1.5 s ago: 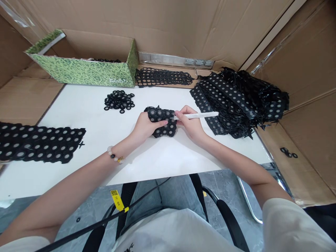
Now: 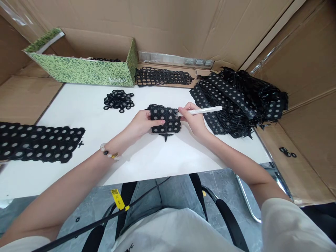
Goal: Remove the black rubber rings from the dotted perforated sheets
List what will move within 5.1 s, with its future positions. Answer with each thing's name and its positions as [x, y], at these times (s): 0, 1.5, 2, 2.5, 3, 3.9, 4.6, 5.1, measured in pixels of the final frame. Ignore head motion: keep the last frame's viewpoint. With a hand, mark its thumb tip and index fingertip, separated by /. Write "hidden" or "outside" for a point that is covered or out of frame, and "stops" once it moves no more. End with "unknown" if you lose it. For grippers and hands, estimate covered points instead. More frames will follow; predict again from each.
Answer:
white pen-shaped craft knife: [202, 111] [202, 116] [202, 117] [196, 125] [200, 119] [205, 120] [203, 124] [208, 113]
left hand: [167, 122]/[163, 119] [170, 123]/[166, 123] [170, 122]/[165, 123] [169, 122]/[166, 124] [168, 120]/[164, 121] [171, 121]/[169, 123] [169, 121]/[169, 124] [169, 122]/[165, 124]
right hand: [177, 108]/[184, 115] [175, 113]/[181, 119] [175, 113]/[181, 120] [173, 115]/[177, 122] [175, 112]/[180, 120] [179, 111]/[183, 118] [175, 115]/[179, 121] [182, 106]/[186, 114]

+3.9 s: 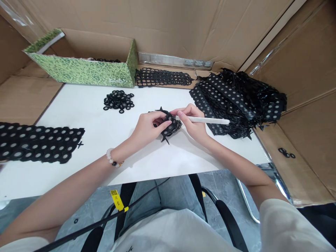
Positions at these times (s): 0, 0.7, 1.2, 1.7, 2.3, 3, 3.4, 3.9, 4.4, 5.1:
black dotted perforated rubber sheet: [169, 123] [168, 124] [170, 120] [169, 123] [168, 123] [166, 122] [166, 122] [167, 122] [166, 121] [163, 120]
white pen-shaped craft knife: [205, 120] [202, 124] [207, 114] [202, 121] [200, 125] [201, 119] [201, 121] [201, 121] [198, 124] [198, 116]
left hand: [171, 122]/[169, 123] [169, 122]/[169, 125] [169, 122]/[165, 125] [170, 125]/[164, 128] [171, 126]/[164, 130] [170, 126]/[163, 129] [169, 123]/[165, 125] [169, 124]/[164, 125] [171, 125]/[166, 126] [170, 125]/[169, 123]
right hand: [179, 112]/[183, 119] [174, 116]/[179, 121] [182, 107]/[186, 115] [174, 116]/[180, 121] [174, 117]/[178, 124] [174, 115]/[180, 122] [174, 116]/[179, 122] [174, 116]/[180, 122] [173, 117]/[176, 122] [175, 112]/[181, 120]

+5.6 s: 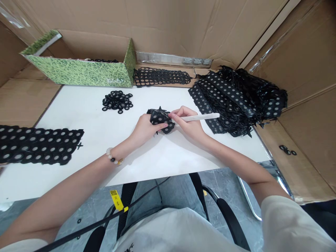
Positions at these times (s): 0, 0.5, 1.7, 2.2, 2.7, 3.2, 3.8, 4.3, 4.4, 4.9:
white pen-shaped craft knife: [197, 117] [194, 124] [202, 113] [202, 112] [202, 118] [197, 123] [203, 112] [199, 117] [199, 118] [197, 120]
left hand: [168, 125]/[162, 127] [170, 125]/[168, 124] [169, 121]/[165, 115] [168, 119]/[164, 114] [170, 121]/[165, 116] [170, 121]/[165, 115] [171, 124]/[168, 114] [170, 122]/[166, 115] stops
right hand: [171, 115]/[178, 121] [170, 117]/[176, 123] [176, 109]/[182, 117] [178, 107]/[184, 114] [175, 112]/[180, 118] [171, 114]/[177, 121] [179, 106]/[184, 113] [173, 113]/[179, 119] stops

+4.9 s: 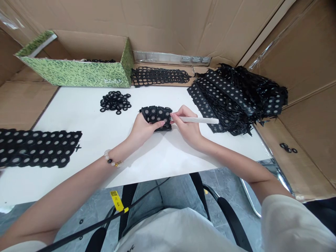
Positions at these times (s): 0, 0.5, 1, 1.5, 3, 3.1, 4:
black dotted perforated rubber sheet: [157, 117] [158, 117] [159, 117] [160, 119] [162, 118] [161, 118] [164, 121]
white pen-shaped craft knife: [196, 120] [194, 120] [203, 111] [197, 115] [200, 115] [199, 112] [198, 115]
left hand: [167, 122]/[164, 115] [170, 123]/[166, 115] [165, 119]/[160, 119] [168, 122]/[163, 118] [166, 122]/[160, 120] [165, 120]/[159, 120] [169, 127]/[161, 132]
right hand: [171, 113]/[177, 121] [170, 113]/[177, 121] [177, 105]/[184, 114] [173, 110]/[178, 118] [173, 109]/[180, 118] [173, 109]/[181, 117] [170, 117]/[177, 121]

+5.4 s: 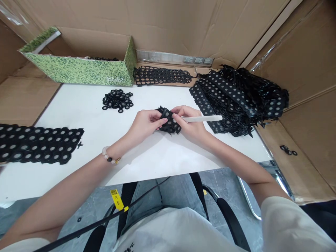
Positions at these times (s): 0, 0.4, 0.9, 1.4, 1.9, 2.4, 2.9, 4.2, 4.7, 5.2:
black dotted perforated rubber sheet: [169, 120] [169, 120] [169, 120] [167, 120] [165, 119] [170, 124] [175, 130] stops
white pen-shaped craft knife: [200, 118] [203, 116] [202, 116] [194, 124] [212, 104] [193, 105] stops
left hand: [170, 121]/[161, 126] [170, 125]/[161, 129] [169, 123]/[164, 127] [168, 123]/[165, 128] [162, 112]/[157, 115] unknown
right hand: [174, 114]/[180, 122] [175, 113]/[181, 119] [174, 114]/[180, 119] [170, 117]/[175, 123] [187, 102]/[186, 103] [187, 107]/[185, 100] [200, 133]/[189, 132] [155, 122]/[159, 123] [159, 117]/[162, 119] [157, 123]/[159, 120]

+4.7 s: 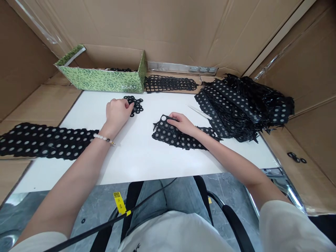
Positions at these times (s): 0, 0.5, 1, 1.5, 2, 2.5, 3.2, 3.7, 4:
left hand: [132, 104]/[126, 110] [157, 117]/[145, 121] [166, 128]/[154, 130] [131, 98]/[134, 106] [165, 132]/[153, 132] [160, 130]/[154, 134] [151, 112]/[147, 117] [162, 127]/[154, 132] [135, 100]/[139, 109]
right hand: [167, 121]/[169, 123] [165, 126]/[166, 123] [165, 128]/[168, 129] [168, 124]/[167, 124] [167, 124]/[164, 122] [167, 132]/[166, 126] [168, 127]/[167, 122] [167, 125]/[166, 121] [167, 124]/[167, 121]

